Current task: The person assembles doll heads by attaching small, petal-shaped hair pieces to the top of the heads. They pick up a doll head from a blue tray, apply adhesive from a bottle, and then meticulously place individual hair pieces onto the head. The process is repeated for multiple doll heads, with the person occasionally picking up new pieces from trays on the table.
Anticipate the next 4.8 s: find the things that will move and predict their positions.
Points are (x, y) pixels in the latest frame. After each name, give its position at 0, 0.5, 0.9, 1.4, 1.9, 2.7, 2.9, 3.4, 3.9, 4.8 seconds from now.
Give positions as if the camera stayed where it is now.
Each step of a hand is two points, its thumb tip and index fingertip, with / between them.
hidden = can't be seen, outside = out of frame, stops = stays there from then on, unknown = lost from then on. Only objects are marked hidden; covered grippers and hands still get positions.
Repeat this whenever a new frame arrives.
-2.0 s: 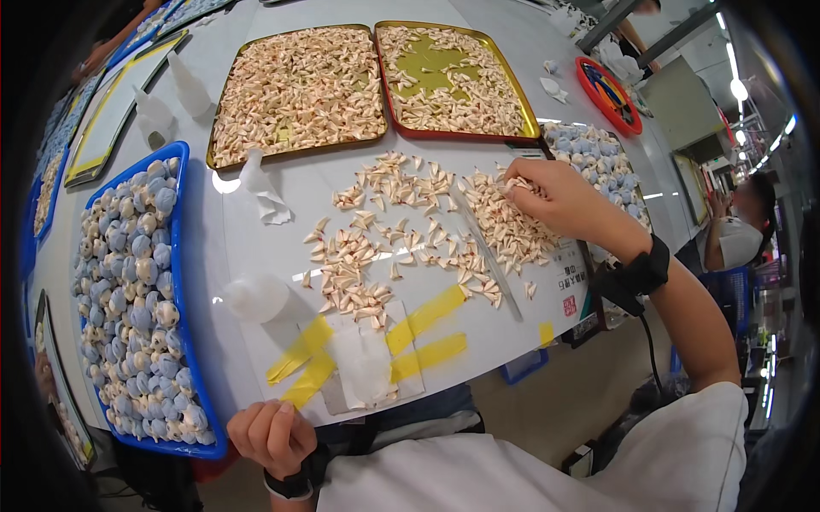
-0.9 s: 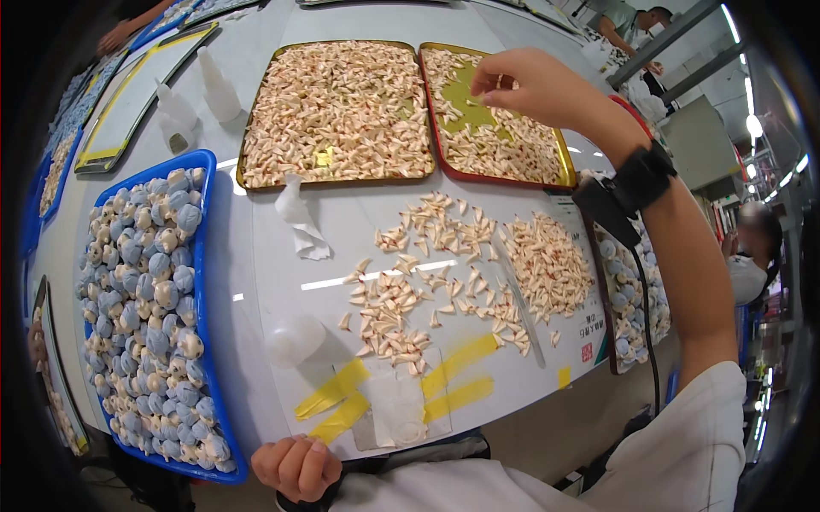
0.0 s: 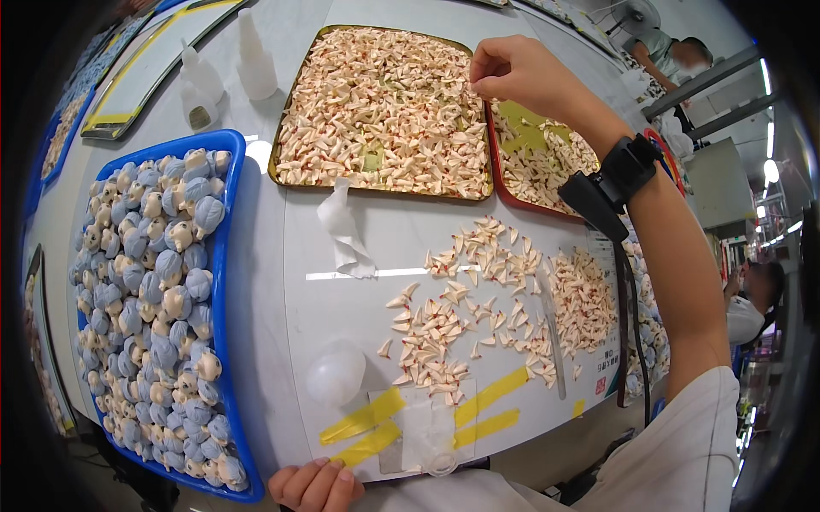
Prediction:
right hand: (481, 85)/(481, 81) (480, 96)/(474, 89) (491, 110)/(470, 96) (492, 116)/(482, 108) (482, 125)/(483, 117) (482, 113)/(484, 105) (482, 110)/(486, 104) (480, 113)/(478, 104) (481, 116)/(477, 106) (483, 120)/(483, 112)

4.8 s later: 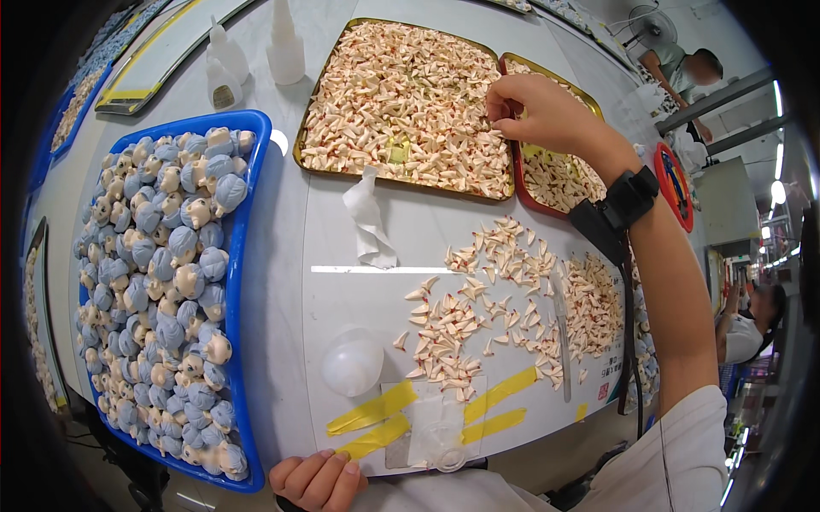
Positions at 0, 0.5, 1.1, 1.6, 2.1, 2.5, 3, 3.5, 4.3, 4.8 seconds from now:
small cream petal-shaped piece: hidden (519, 98) (639, 297) (628, 309) hidden hidden hidden hidden hidden hidden
left hand: (354, 472)/(354, 467) (345, 469)/(351, 468) (337, 460)/(343, 462) (331, 453)/(339, 460) (331, 459)/(342, 464) (351, 473)/(353, 469) stops
right hand: (505, 122)/(506, 114) (526, 99)/(523, 91) (635, 306)/(643, 280) (638, 312)/(641, 298) (565, 142)/(567, 130) (507, 106)/(512, 98) (502, 116)/(505, 109) (503, 116)/(506, 110) (505, 117)/(505, 110) (499, 121)/(496, 111)

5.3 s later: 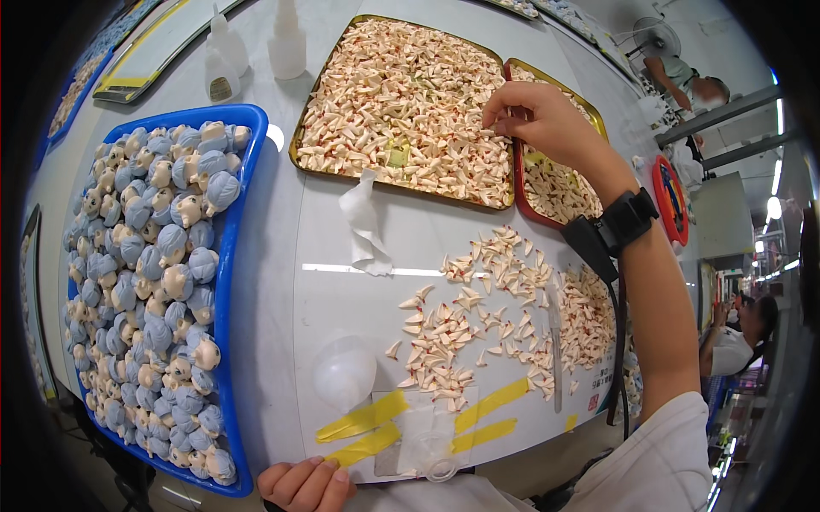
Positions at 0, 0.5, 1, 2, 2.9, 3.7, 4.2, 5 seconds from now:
small cream petal-shaped piece: hidden hidden hidden hidden hidden hidden (579, 273) (591, 376)
left hand: (343, 481)/(344, 474) (343, 480)/(344, 474) (344, 479)/(343, 475) (324, 464)/(331, 469) (308, 455)/(314, 454) (312, 458)/(317, 458) (312, 459)/(316, 458) (299, 458)/(303, 452)
right hand: (499, 130)/(496, 123) (511, 136)/(512, 128) (503, 140)/(504, 133) (618, 283)/(608, 268) (555, 388)/(564, 388) (563, 277)/(568, 273) (594, 277)/(600, 271) (600, 381)/(601, 372)

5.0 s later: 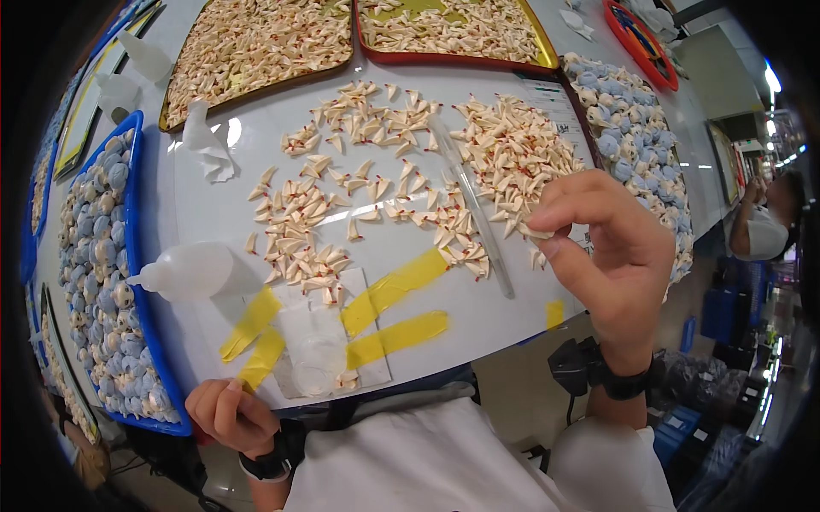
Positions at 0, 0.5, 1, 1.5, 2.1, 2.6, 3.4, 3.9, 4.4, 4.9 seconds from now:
slim craft knife with clear cap: (474, 209) (474, 209) (474, 209) (473, 181) (502, 168) (499, 163) (500, 181) stops
small cream petal-shaped piece: (536, 232) (538, 247) (515, 238) hidden hidden hidden hidden hidden hidden hidden
small cream petal-shaped piece: hidden hidden hidden hidden hidden hidden hidden hidden (531, 206) (552, 288)
right hand: (559, 240)/(545, 220) (566, 249)/(557, 229) (541, 237)/(549, 222) (502, 246)/(512, 241) (513, 227)/(524, 226) (516, 225)/(525, 221) (533, 206)/(537, 195) (522, 185)/(521, 179) (539, 209)/(512, 188) (563, 289)/(545, 266)

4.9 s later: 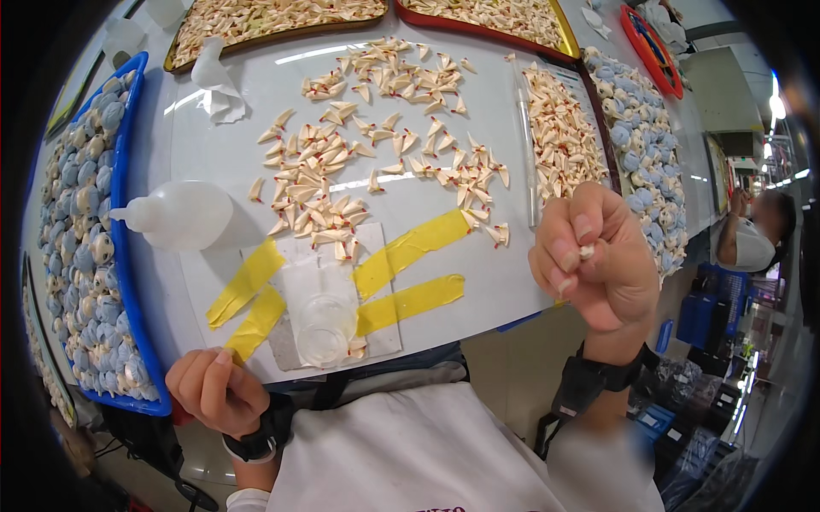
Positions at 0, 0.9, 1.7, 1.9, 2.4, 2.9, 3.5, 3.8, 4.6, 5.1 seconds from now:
slim craft knife with clear cap: (529, 151) (529, 151) (505, 144) (500, 147) (497, 152) (496, 169) stops
small cream petal-shaped piece: (586, 252) (543, 171) hidden hidden hidden hidden hidden hidden hidden hidden
handful of cream petal-shaped pieces: hidden hidden hidden hidden hidden hidden hidden hidden outside (541, 109)
left hand: (224, 361)/(221, 356) (223, 363)/(221, 356) (229, 360)/(225, 357) (229, 361)/(224, 357) (226, 361)/(224, 356) (226, 360)/(223, 356) (235, 365)/(232, 361) (236, 370)/(233, 368) (229, 364)/(231, 363) (224, 359)/(226, 357)
right hand: (598, 253)/(578, 231) (558, 186)/(562, 171) (524, 200)/(535, 203) (510, 211)/(523, 219) (502, 205)/(514, 212) (613, 164)/(605, 123) (491, 8)/outside (465, 20)/outside outside/(524, 5) (545, 119)/(545, 105)

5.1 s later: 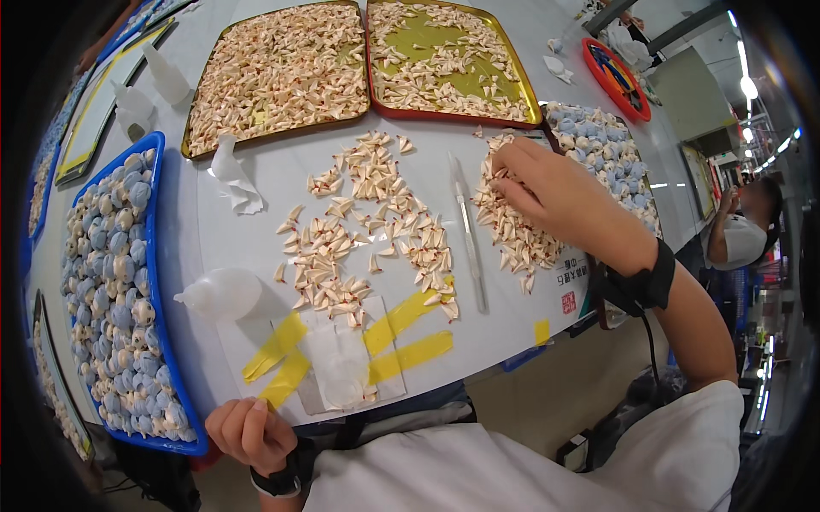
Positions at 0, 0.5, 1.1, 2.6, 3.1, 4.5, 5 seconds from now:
doll head with blue hair: hidden hidden hidden (300, 478) (283, 464) (297, 448) (306, 459)
small cream petal-shaped piece: hidden hidden hidden hidden (464, 409) (370, 376) (337, 458)
left hand: (254, 408)/(257, 406) (257, 433)/(254, 431) (155, 389)/(137, 358) (321, 503)/(299, 461) (299, 502)/(273, 447) (319, 491)/(293, 424) (322, 489)/(297, 420)
right hand: (508, 186)/(509, 172) (547, 201)/(534, 182) (434, 199)/(432, 193) (485, 402)/(500, 387) (454, 423)/(472, 407) (393, 379)/(376, 382) (342, 460)/(347, 454)

